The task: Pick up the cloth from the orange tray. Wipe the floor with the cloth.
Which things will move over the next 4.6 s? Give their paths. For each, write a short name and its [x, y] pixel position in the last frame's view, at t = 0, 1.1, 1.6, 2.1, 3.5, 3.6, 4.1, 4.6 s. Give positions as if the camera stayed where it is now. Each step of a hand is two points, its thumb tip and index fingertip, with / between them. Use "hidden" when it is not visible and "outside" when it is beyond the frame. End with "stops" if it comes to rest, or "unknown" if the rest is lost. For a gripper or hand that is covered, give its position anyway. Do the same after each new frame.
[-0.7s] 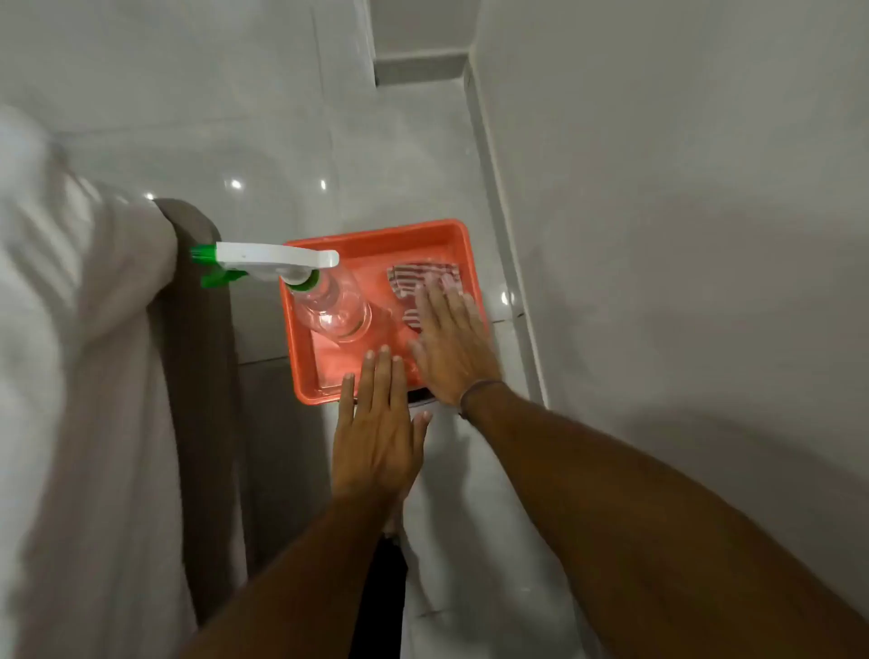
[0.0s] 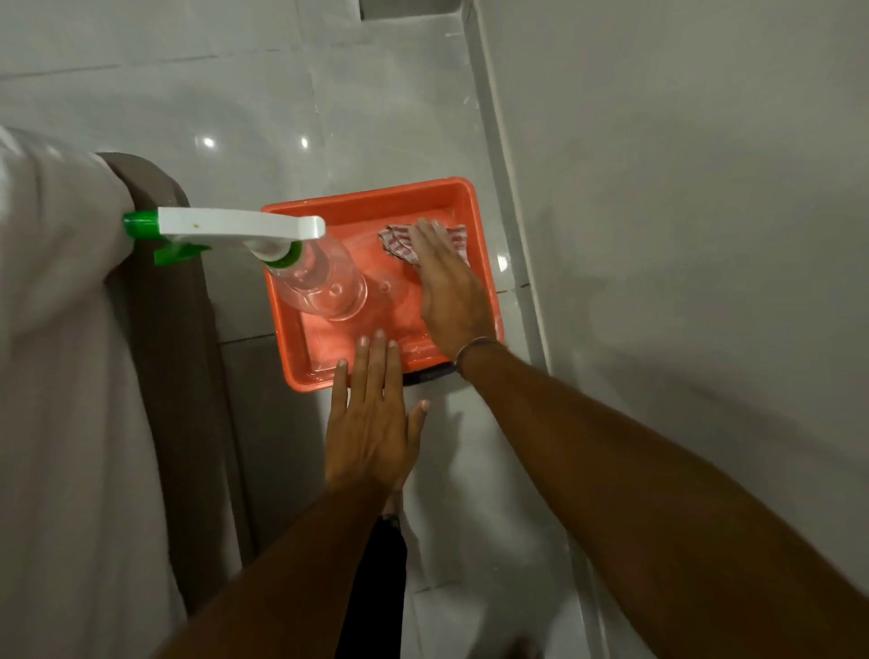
red and white striped cloth: [425, 246] [507, 410] [523, 444] [537, 515] [542, 524] [541, 517] [536, 491] [518, 415]
left hand: [420, 400]/[387, 344] [453, 487]/[438, 450] stops
right hand: [427, 272]/[425, 231] [500, 427]/[507, 403] [522, 464]/[528, 439] [535, 527]/[543, 506] [541, 537]/[548, 514] [538, 524]/[546, 501] [534, 500]/[544, 480] [523, 440]/[529, 418]

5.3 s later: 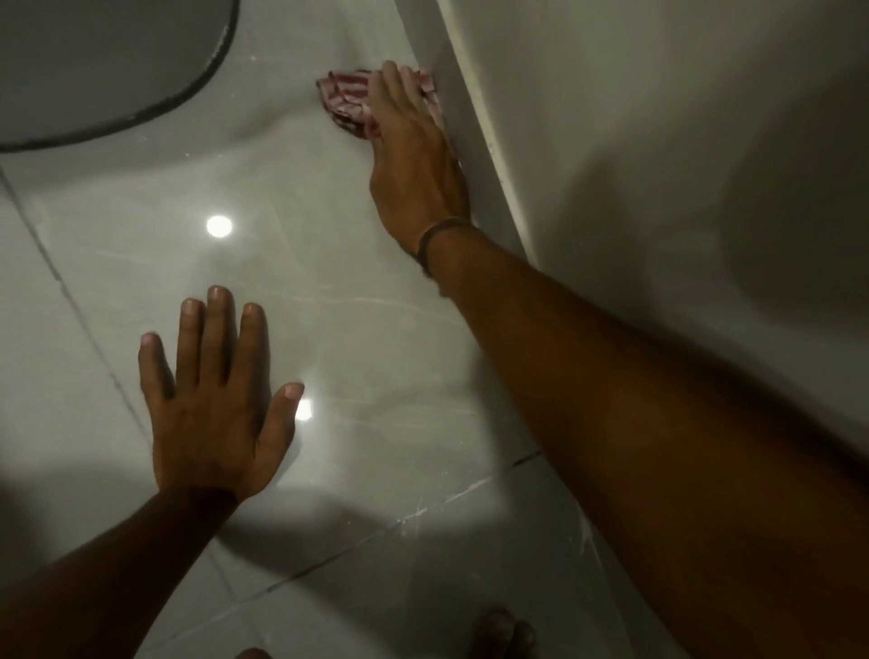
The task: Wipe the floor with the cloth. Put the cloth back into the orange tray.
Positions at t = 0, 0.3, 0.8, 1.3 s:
red and white striped cloth: [377, 102] [438, 264] [543, 514] hidden
left hand: [290, 383]/[237, 304] [286, 381]/[236, 306] [281, 426]/[235, 352] unknown
right hand: [396, 139]/[388, 68] [457, 304]/[457, 258] [558, 536]/[537, 501] unknown

